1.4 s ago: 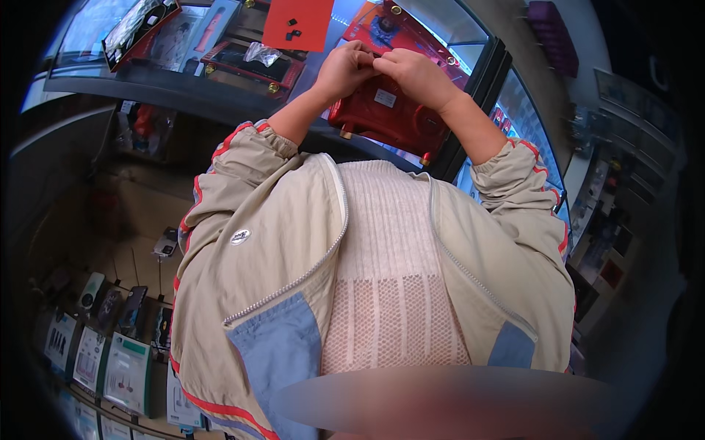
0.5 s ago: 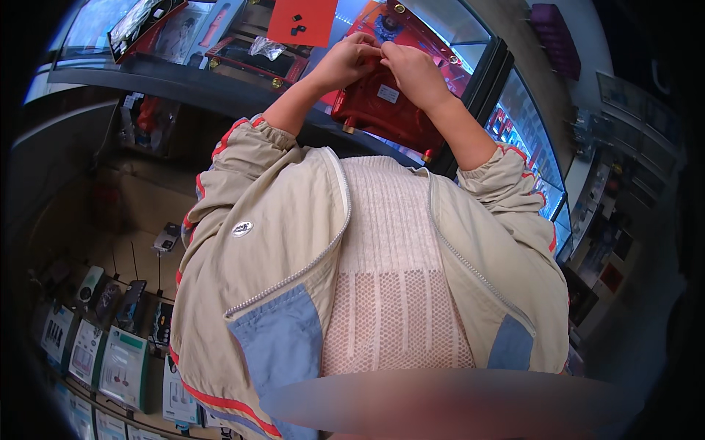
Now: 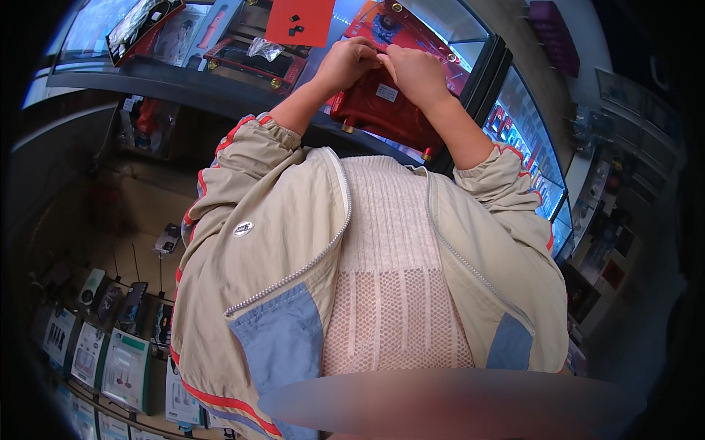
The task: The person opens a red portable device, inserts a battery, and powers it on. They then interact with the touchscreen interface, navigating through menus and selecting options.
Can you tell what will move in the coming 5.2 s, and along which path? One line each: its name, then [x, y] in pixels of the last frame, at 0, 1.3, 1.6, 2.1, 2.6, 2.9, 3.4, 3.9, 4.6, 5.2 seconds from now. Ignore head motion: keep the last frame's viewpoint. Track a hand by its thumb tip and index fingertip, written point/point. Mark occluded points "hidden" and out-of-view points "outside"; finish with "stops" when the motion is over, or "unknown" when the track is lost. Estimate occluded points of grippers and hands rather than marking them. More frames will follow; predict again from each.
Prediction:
left hand: [377, 63]/[379, 57] [377, 65]/[383, 58] [381, 65]/[382, 57] [376, 66]/[380, 60] [358, 63]/[368, 54] [367, 66]/[375, 60] [375, 64]/[378, 59] stops

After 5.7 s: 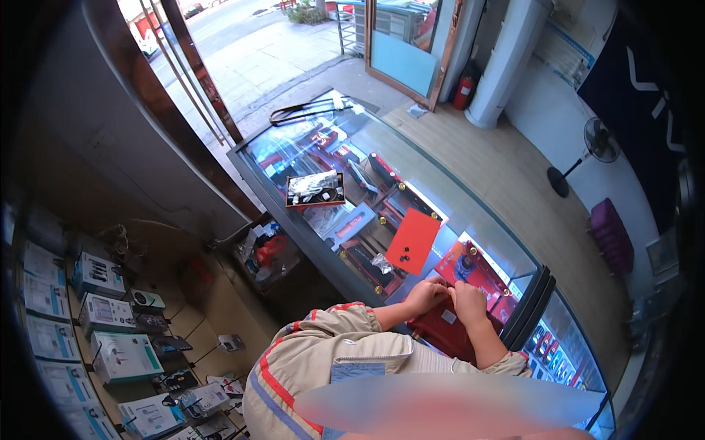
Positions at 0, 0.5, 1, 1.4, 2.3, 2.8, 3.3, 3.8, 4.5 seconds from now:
left hand: [445, 296]/[447, 293] [445, 298]/[447, 294] [448, 295]/[450, 291] [445, 295]/[447, 291] [439, 292]/[446, 288] [433, 293]/[441, 287] [431, 294]/[439, 288] [432, 294]/[440, 288] [444, 290]/[446, 286]

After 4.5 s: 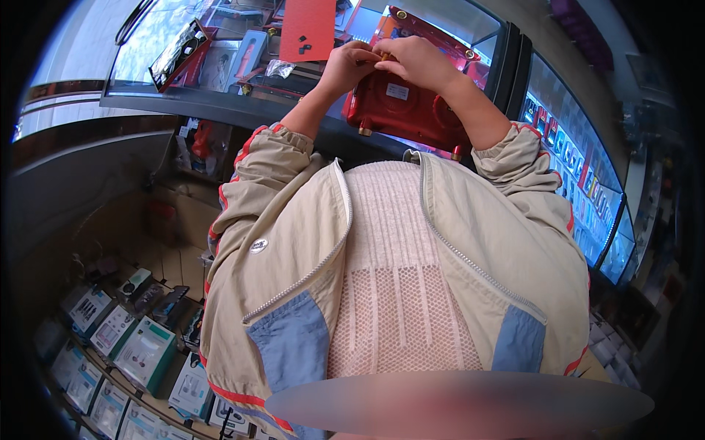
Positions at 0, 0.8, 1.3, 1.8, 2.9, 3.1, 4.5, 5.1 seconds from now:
left hand: [377, 64]/[377, 59] [375, 59]/[373, 53] [376, 62]/[379, 56] [379, 64]/[381, 55] [354, 82]/[363, 68] [361, 94]/[368, 77] [384, 104]/[377, 84] [381, 107]/[381, 86]
right hand: [382, 58]/[385, 54] [378, 52]/[389, 48] [382, 51]/[378, 46] [383, 54]/[385, 48] [386, 57]/[380, 51] [387, 59]/[380, 54] [426, 74]/[427, 69] [425, 74]/[430, 72]

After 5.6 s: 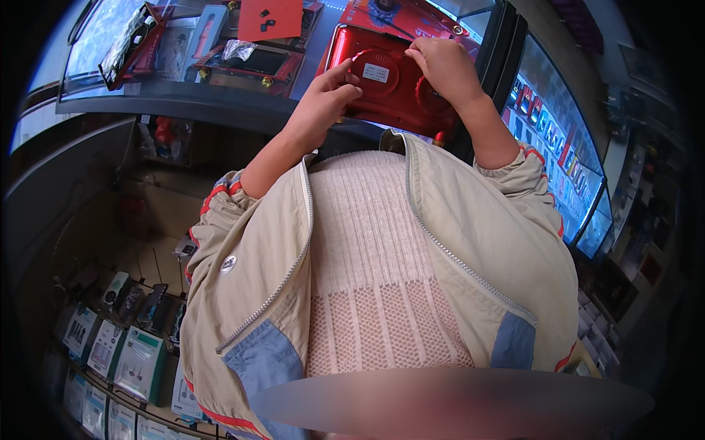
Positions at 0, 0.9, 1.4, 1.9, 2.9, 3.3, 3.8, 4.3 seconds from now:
left hand: [356, 89]/[354, 63] [387, 54]/[400, 42] [405, 60]/[399, 56] [407, 61]/[399, 57] [411, 59]/[407, 51] [409, 58]/[402, 53] [400, 58]/[396, 46] [342, 55]/[349, 39]
right hand: [407, 51]/[419, 52] [420, 51]/[408, 37] [407, 57]/[422, 50] [408, 55]/[416, 49] [412, 51]/[419, 46] [411, 44]/[422, 47] [405, 52]/[419, 47] [415, 51]/[407, 44]

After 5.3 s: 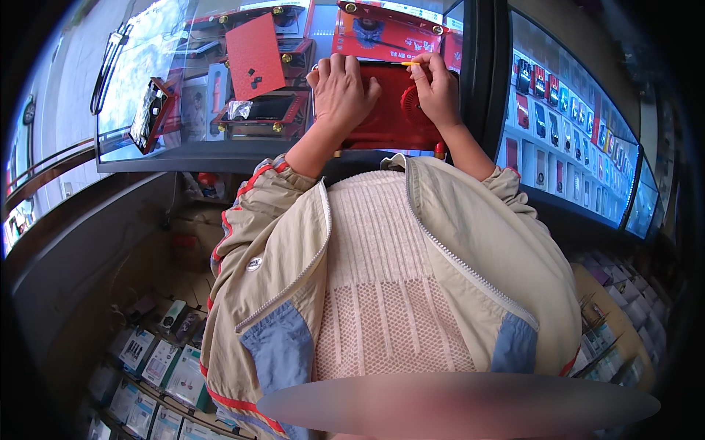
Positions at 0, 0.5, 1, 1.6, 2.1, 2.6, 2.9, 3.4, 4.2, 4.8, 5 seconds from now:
small yellow screwdriver: [410, 64] [388, 75] [388, 74] [388, 74] hidden hidden hidden hidden hidden hidden hidden
left hand: [372, 80]/[354, 67] [346, 97]/[349, 70] [360, 89]/[357, 59] [361, 88]/[361, 60] [362, 83]/[362, 58] [366, 76]/[363, 60] [367, 75]/[364, 60] [363, 79]/[363, 56] [264, 130]/[266, 115] [267, 130]/[269, 121] [266, 133]/[270, 125]
right hand: [413, 65]/[416, 62] [393, 72]/[405, 70] [391, 70]/[403, 68] [390, 71]/[399, 67] [386, 68]/[394, 64] [394, 69]/[383, 63] [390, 68]/[382, 62] [390, 75]/[387, 71] [387, 75]/[379, 67] stops

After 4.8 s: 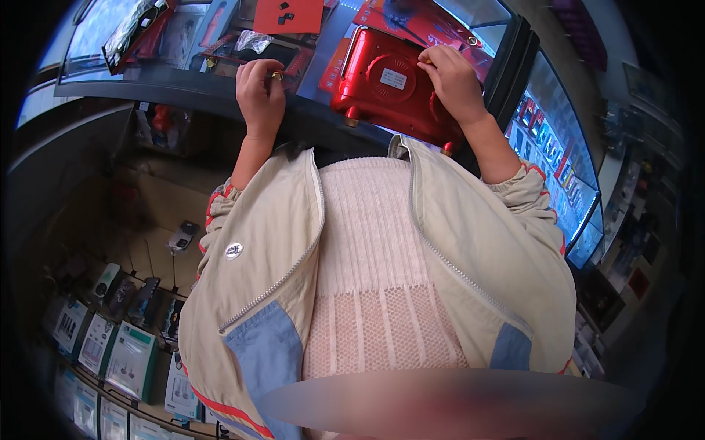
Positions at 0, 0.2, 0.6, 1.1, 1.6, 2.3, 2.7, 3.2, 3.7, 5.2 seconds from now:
small yellow screwdriver: hidden hidden [428, 71] [413, 72] [395, 74] hidden hidden hidden [421, 58] [388, 48]
left hand: [271, 76]/[279, 67] [269, 80]/[279, 72] [267, 87]/[278, 76] [268, 86]/[280, 75] [293, 103]/[308, 89] [300, 100]/[311, 89] [311, 95]/[322, 86] [311, 94]/[322, 85] [299, 98]/[312, 88] [303, 99]/[314, 90]
right hand: [421, 64]/[423, 56] [422, 67]/[423, 57] [426, 74]/[426, 64] [428, 78]/[429, 68] [399, 82]/[401, 70] [365, 87]/[368, 79] [376, 78]/[386, 76] [394, 73]/[382, 61] [421, 64]/[420, 53] [396, 51]/[393, 42]

